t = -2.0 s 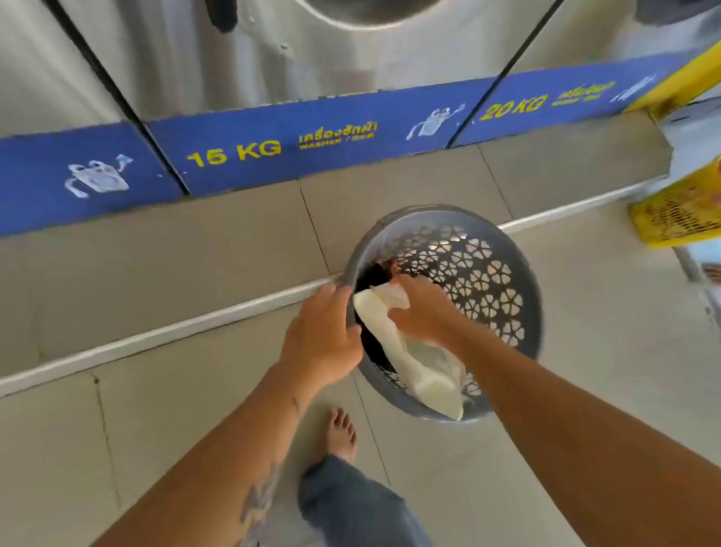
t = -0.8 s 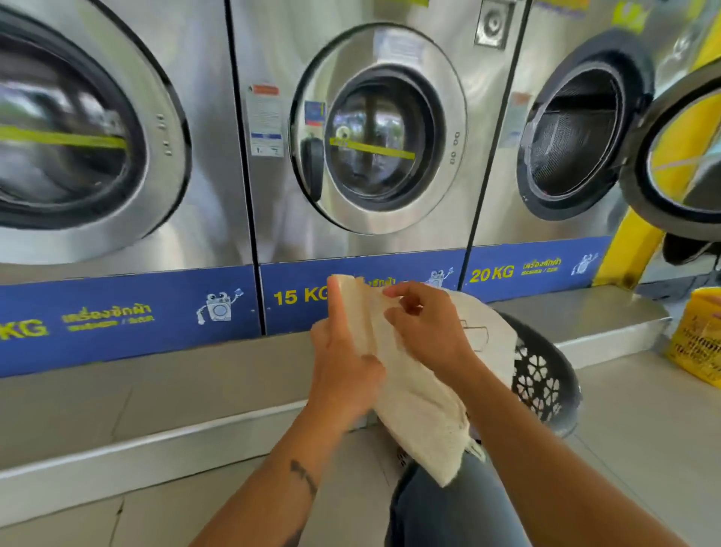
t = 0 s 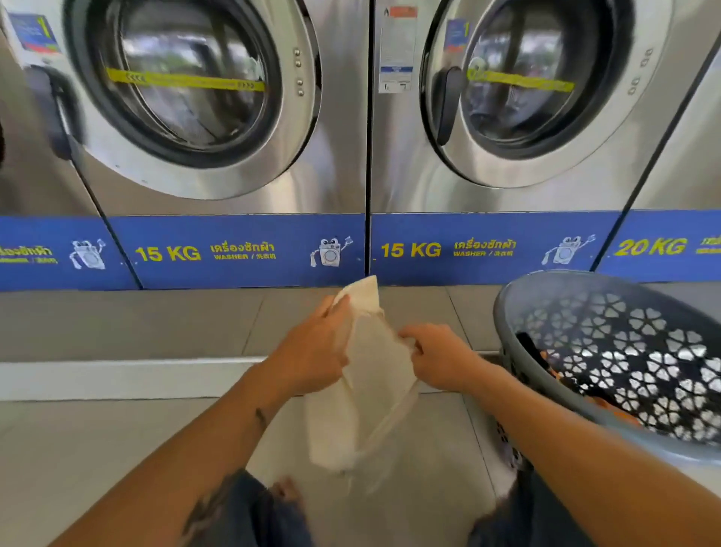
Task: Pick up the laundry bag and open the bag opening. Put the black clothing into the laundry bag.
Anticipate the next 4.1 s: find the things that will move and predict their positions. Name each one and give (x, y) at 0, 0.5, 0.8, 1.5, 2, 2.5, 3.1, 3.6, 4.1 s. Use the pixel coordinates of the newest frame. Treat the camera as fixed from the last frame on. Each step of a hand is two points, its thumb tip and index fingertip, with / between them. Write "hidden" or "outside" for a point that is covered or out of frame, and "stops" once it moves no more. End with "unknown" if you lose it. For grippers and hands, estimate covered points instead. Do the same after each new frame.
cream mesh laundry bag: (360, 383) (446, 351) (458, 346) (460, 333) (434, 354) (448, 350) (442, 356) (445, 356) (449, 358)
black garment: (552, 367) (552, 367) (547, 378) (561, 299) (486, 327) (483, 317) (498, 358) (504, 352) (502, 347)
left hand: (343, 352)/(349, 297) (433, 312)/(440, 275) (448, 310)/(463, 278) (446, 288)/(460, 258) (432, 293)/(444, 256) (440, 287)/(453, 246) (438, 297)/(455, 260) (439, 298)/(454, 261) (444, 302)/(459, 263)
right hand: (418, 357)/(393, 347) (545, 324)/(526, 311) (517, 398)/(520, 373) (564, 271)/(548, 261) (504, 350)/(504, 302) (480, 334)/(465, 305) (508, 357)/(510, 346) (483, 339)/(478, 311) (507, 341)/(499, 309)

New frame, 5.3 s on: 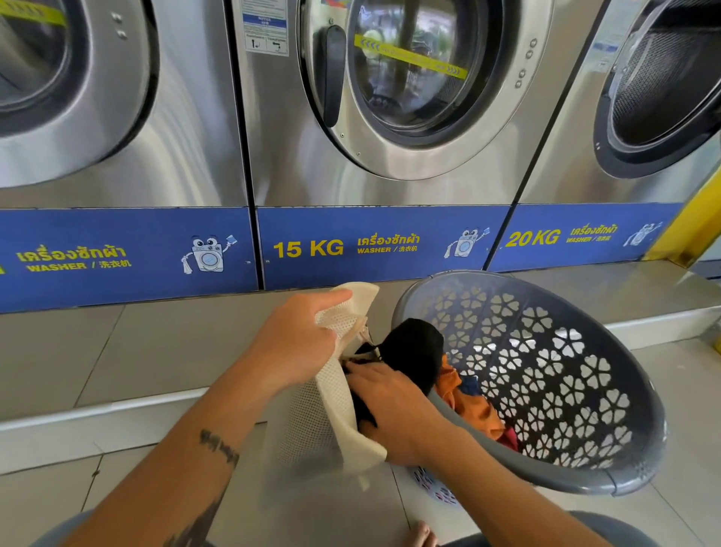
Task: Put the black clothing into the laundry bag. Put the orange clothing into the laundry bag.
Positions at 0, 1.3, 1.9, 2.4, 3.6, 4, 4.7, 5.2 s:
cream mesh laundry bag: (315, 412) (322, 452) (307, 492) (323, 501) (334, 483) (347, 472) (356, 449) (354, 445)
black garment: (400, 361) (337, 405) (319, 452) (343, 460) (351, 445) (363, 437) (377, 418) (381, 422)
left hand: (323, 331)/(350, 283) (280, 372)/(307, 330) (290, 432)/(295, 382) (296, 441)/(331, 413) (309, 409)/(331, 389) (318, 399)/(339, 381) (356, 393)/(357, 350) (336, 385)/(357, 340)
right hand: (347, 424)/(337, 384) (362, 462)/(349, 409) (334, 468)/(318, 428) (377, 508)/(357, 448) (384, 465)/(362, 434) (438, 354)/(428, 323) unknown

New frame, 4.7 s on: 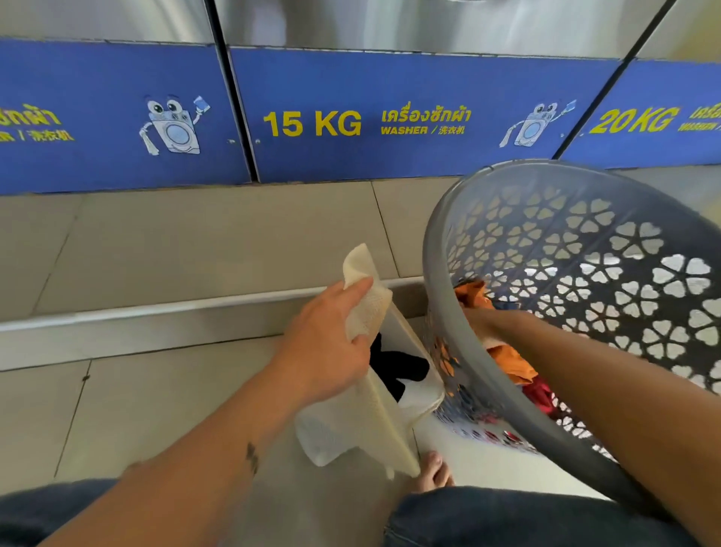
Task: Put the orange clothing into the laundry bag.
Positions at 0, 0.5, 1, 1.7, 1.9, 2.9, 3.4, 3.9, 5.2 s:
cream mesh laundry bag: (360, 406) (356, 412) (357, 451) (342, 450) (335, 476) (288, 459) (286, 459) (284, 459) (289, 476)
black garment: (392, 368) (397, 383) (425, 407) (421, 410) (413, 426) (401, 442) hidden hidden hidden
orange garment: (507, 348) (506, 353) (576, 387) (496, 304) (464, 287) (405, 353) (437, 361) (408, 365) (397, 389)
left hand: (364, 333)/(370, 273) (333, 328)/(368, 262) (315, 315)/(367, 200) (320, 309)/(370, 204) (360, 316)/(385, 229) (259, 333)/(306, 227) (252, 326)/(313, 214) (279, 334)/(324, 226) (289, 354)/(324, 256)

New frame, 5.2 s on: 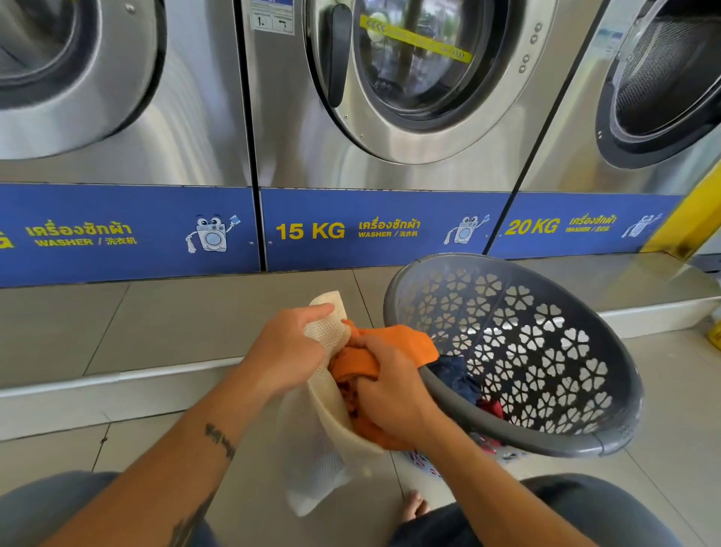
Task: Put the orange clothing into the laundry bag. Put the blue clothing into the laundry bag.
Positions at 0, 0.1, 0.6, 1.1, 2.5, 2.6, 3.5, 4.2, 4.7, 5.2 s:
cream mesh laundry bag: (318, 429) (310, 440) (255, 462) (246, 479) (260, 476) (265, 471) (364, 410) (357, 395) (356, 390) (347, 378)
black garment: hidden hidden (321, 432) hidden (320, 421) (270, 411) (404, 392) (391, 386) (394, 383) (390, 370)
orange garment: (377, 367) (355, 383) (291, 415) (255, 442) (280, 438) (287, 437) (385, 388) (381, 384) (381, 379) (376, 367)
blue garment: (454, 377) (454, 377) (454, 377) (454, 377) (454, 377) (454, 377) (454, 377) (441, 372) (440, 366) (463, 303)
left hand: (320, 351)/(335, 303) (317, 365)/(324, 327) (232, 404)/(262, 366) (212, 424)/(233, 392) (235, 424)/(252, 374) (245, 417)/(261, 371) (333, 340)/(354, 299) (357, 345)/(369, 314) (354, 331)/(369, 302) (334, 290)/(358, 250)
right hand: (366, 385)/(334, 354) (350, 401)/(319, 375) (260, 463)/(248, 433) (268, 434)/(265, 411) (278, 461)/(279, 432) (293, 455)/(293, 425) (450, 323)/(435, 294) (425, 423)/(421, 386) (439, 376)/(436, 376) (457, 294)/(462, 290)

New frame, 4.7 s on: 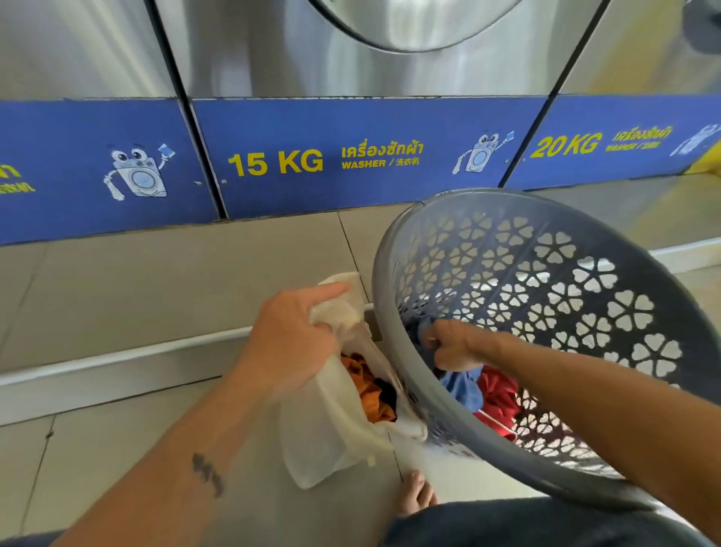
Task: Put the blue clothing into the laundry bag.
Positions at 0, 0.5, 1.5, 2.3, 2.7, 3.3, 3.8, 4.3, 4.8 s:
cream mesh laundry bag: (332, 406) (301, 437) (279, 434) outside outside outside outside outside outside
black garment: (386, 394) (375, 421) hidden hidden hidden hidden hidden hidden hidden
orange garment: (367, 389) (352, 416) hidden hidden hidden hidden hidden hidden hidden
blue garment: (453, 372) (483, 348) (375, 392) (262, 462) (225, 514) (237, 471) (211, 500) (248, 459) (266, 458)
left hand: (328, 321)/(348, 275) (270, 288)/(312, 209) (282, 299)/(319, 217) (118, 505)/(164, 433) (112, 491)/(154, 417) (112, 478)/(158, 408) (105, 468)/(140, 399) (140, 499)/(158, 409) (166, 483)/(171, 401)
right hand: (445, 354)/(441, 355) (490, 280)/(498, 271) (360, 376)/(388, 302) outside/(200, 508) (204, 503)/(203, 440) (205, 527)/(190, 502) (231, 504)/(229, 458) (274, 540)/(259, 504) outside/(234, 510)

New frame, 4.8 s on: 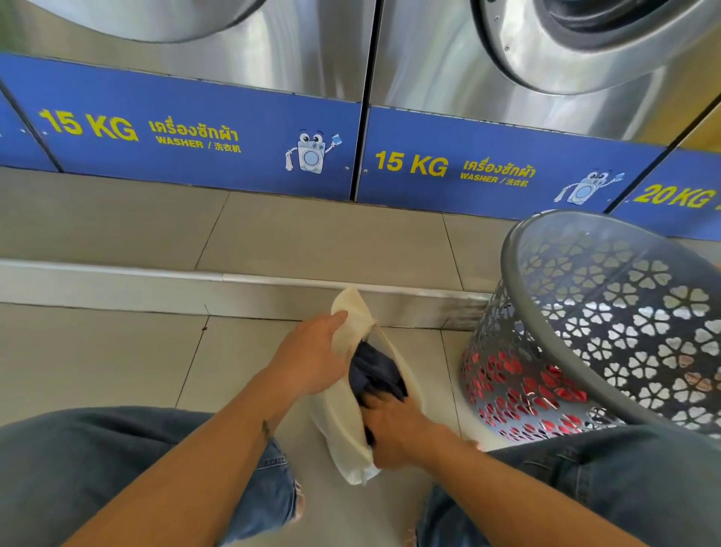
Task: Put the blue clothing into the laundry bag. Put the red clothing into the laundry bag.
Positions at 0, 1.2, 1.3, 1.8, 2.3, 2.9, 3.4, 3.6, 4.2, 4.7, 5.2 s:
cream mesh laundry bag: (347, 412) (437, 403) (442, 396) (453, 374) (449, 363) (445, 365) (449, 393) (451, 369) (453, 368) (443, 393) (366, 445)
blue garment: (376, 378) (454, 363) (467, 367) (480, 364) (475, 359) (471, 353) (485, 361) (490, 334) hidden hidden hidden
red garment with white trim: (524, 391) (524, 391) (524, 391) (524, 391) (546, 403) (534, 390) (553, 296) (498, 306) (469, 322) (482, 333) (485, 345)
left hand: (341, 353)/(345, 305) (436, 322)/(429, 288) (445, 316)/(434, 287) (447, 312)/(456, 285) (448, 314)/(456, 290) (435, 305)/(455, 284) (444, 316)/(474, 281) (448, 291)/(488, 244) (443, 289)/(480, 236) (427, 319)/(458, 266) (330, 366)/(350, 316)
right hand: (368, 450)/(348, 407) (488, 392)/(470, 354) (542, 351)/(517, 320) (555, 363)/(537, 325) (513, 420)/(500, 367) (528, 365)/(509, 342) (606, 277)/(634, 252) (522, 316)/(561, 281) (507, 340)/(531, 257) (522, 349)/(507, 301) (375, 373)/(374, 326)

